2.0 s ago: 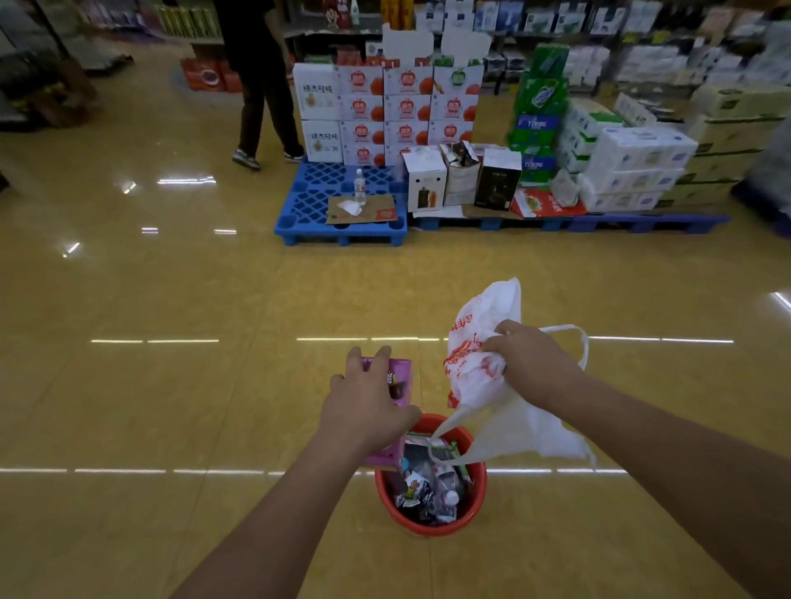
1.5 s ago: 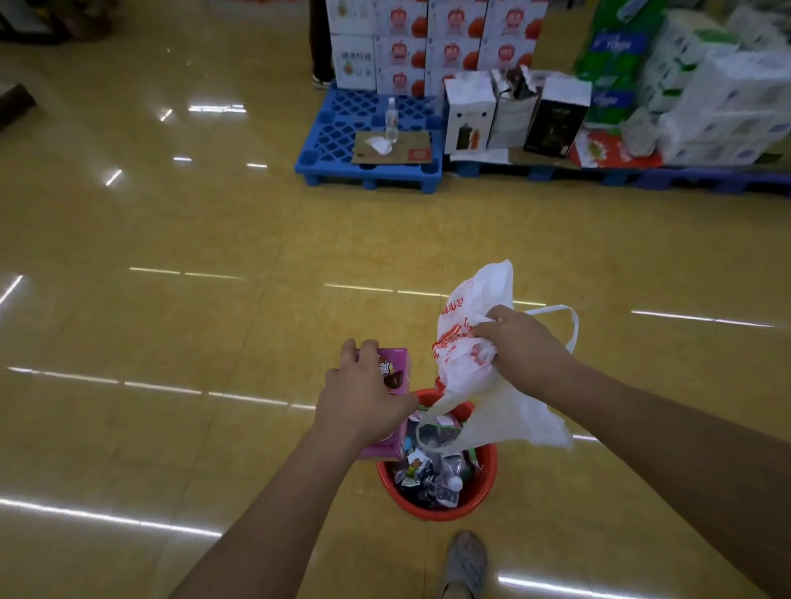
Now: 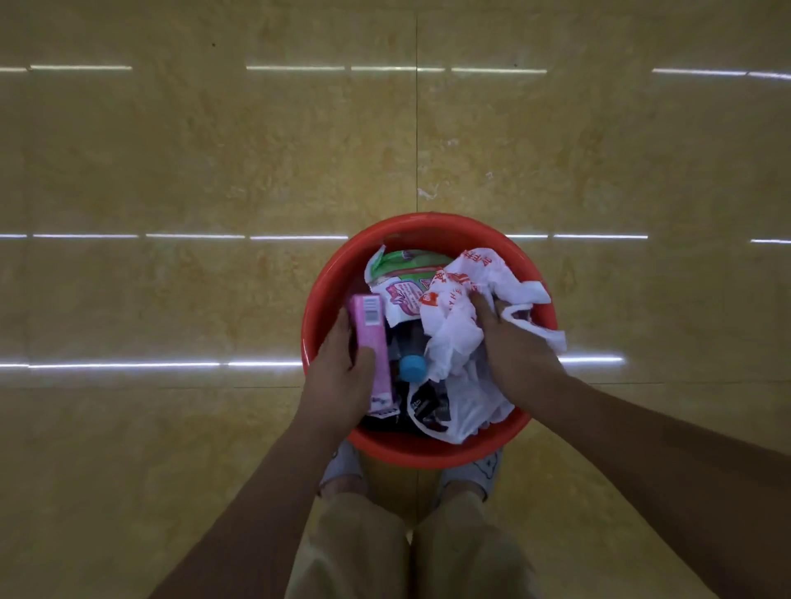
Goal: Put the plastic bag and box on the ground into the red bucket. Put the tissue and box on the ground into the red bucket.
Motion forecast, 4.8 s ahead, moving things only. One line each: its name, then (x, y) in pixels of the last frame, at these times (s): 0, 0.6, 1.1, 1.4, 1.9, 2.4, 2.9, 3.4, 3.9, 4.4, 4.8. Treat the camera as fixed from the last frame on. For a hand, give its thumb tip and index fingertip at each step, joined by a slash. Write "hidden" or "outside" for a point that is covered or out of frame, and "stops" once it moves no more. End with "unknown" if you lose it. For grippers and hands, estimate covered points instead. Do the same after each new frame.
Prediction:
pink box: (372, 351) (388, 291) (366, 383) (366, 383) (366, 383) (366, 383) (366, 383) hidden hidden hidden hidden
white plastic bag with red print: (467, 336) (478, 341) (468, 348) (500, 353) (500, 353) (500, 353) (500, 353) (500, 353) (500, 353) (500, 353) hidden
left hand: (372, 342)/(358, 299) (382, 307)/(374, 287) (346, 319)/(347, 295) (348, 309)/(350, 278) (496, 147)/(432, 70) unknown
right hand: (476, 342)/(463, 310) (478, 341)/(496, 301) (494, 364)/(494, 325) (524, 365)/(511, 353) (627, 284)/(593, 257) unknown

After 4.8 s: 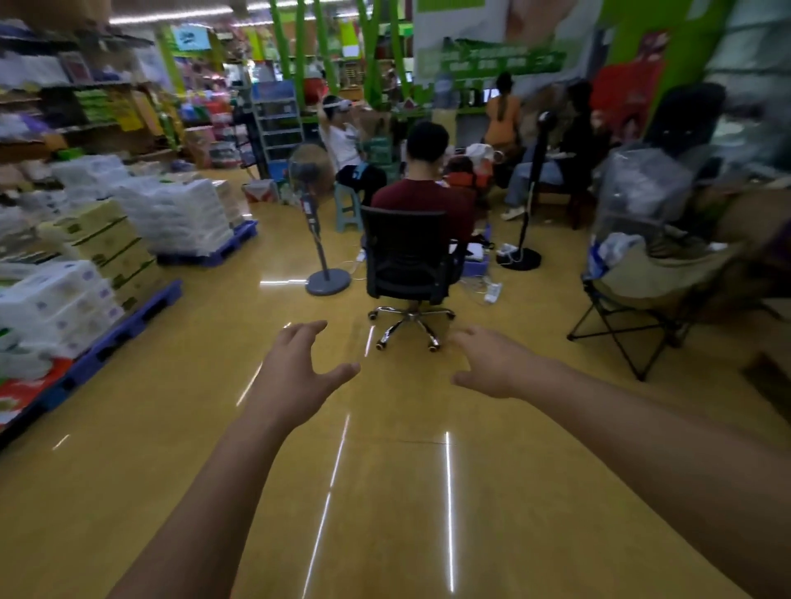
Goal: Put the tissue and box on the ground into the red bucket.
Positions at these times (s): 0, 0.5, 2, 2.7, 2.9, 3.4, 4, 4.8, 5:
left hand: (358, 365)/(324, 317) (581, 353)/(546, 296) outside outside outside outside outside outside outside/(760, 590)
right hand: (449, 376)/(448, 337) (676, 385)/(676, 342) outside outside outside outside outside outside outside

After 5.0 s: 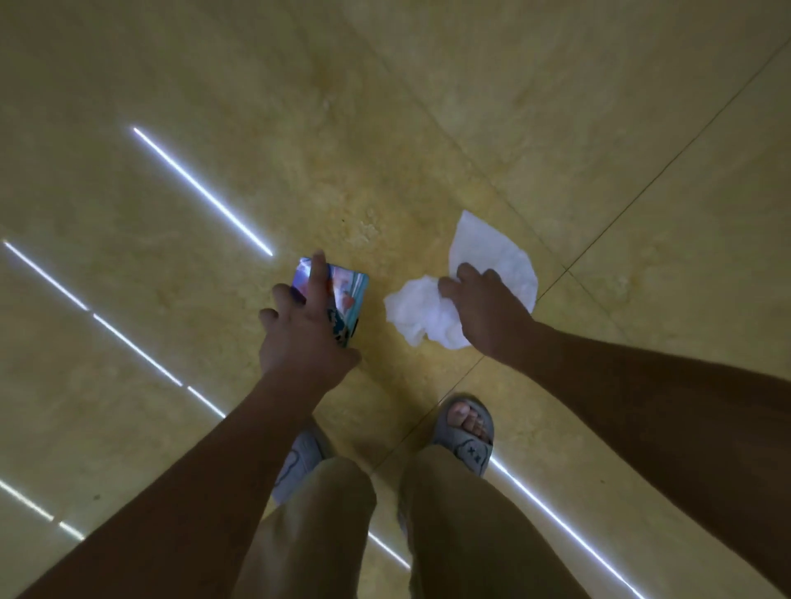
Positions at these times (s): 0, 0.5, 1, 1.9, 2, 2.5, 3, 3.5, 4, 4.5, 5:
small colorful cartoon box: (331, 298) (275, 129) hidden hidden hidden hidden hidden hidden hidden hidden hidden
white tissue: (465, 285) (521, 129) hidden hidden hidden hidden hidden hidden hidden hidden hidden
left hand: (357, 354)/(315, 251) (335, 285)/outside unknown
right hand: (467, 319)/(451, 294) (516, 186)/(464, 132) unknown

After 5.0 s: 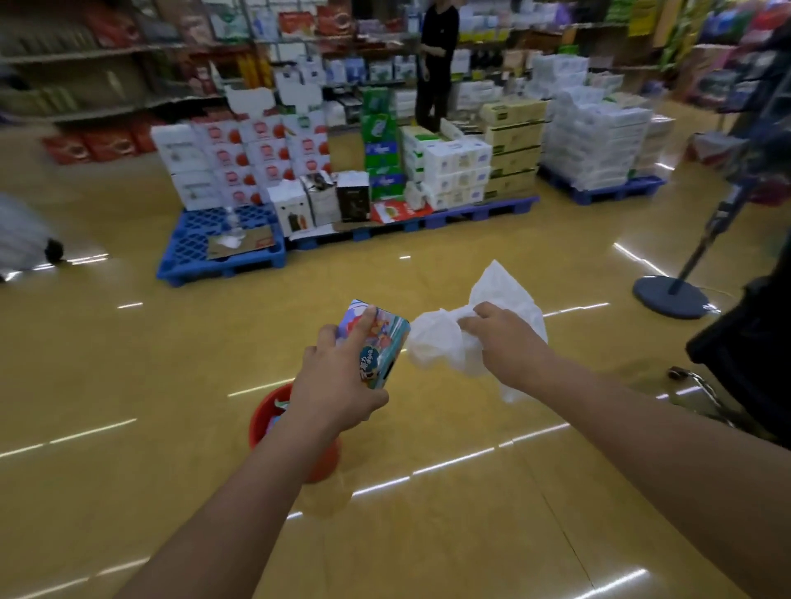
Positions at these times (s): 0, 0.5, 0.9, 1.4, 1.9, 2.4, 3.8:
small colorful cartoon box: (373, 341) (281, 325) (221, 313) (217, 319) (235, 339) (248, 380) (272, 409)
white tissue: (478, 324) (375, 300) (305, 289) (288, 297) (279, 311) (283, 354) (296, 395)
left hand: (383, 390)/(369, 302) (298, 365)/(270, 293) (238, 341)/(211, 289) (233, 338)/(208, 302) (255, 351)/(225, 328) (265, 388)/(238, 373) (273, 413)/(264, 409)
right hand: (487, 338)/(458, 323) (381, 313)/(359, 303) (313, 300)/(295, 298) (294, 305)/(279, 300) (291, 325)/(274, 317) (297, 364)/(278, 358) (299, 399)/(297, 401)

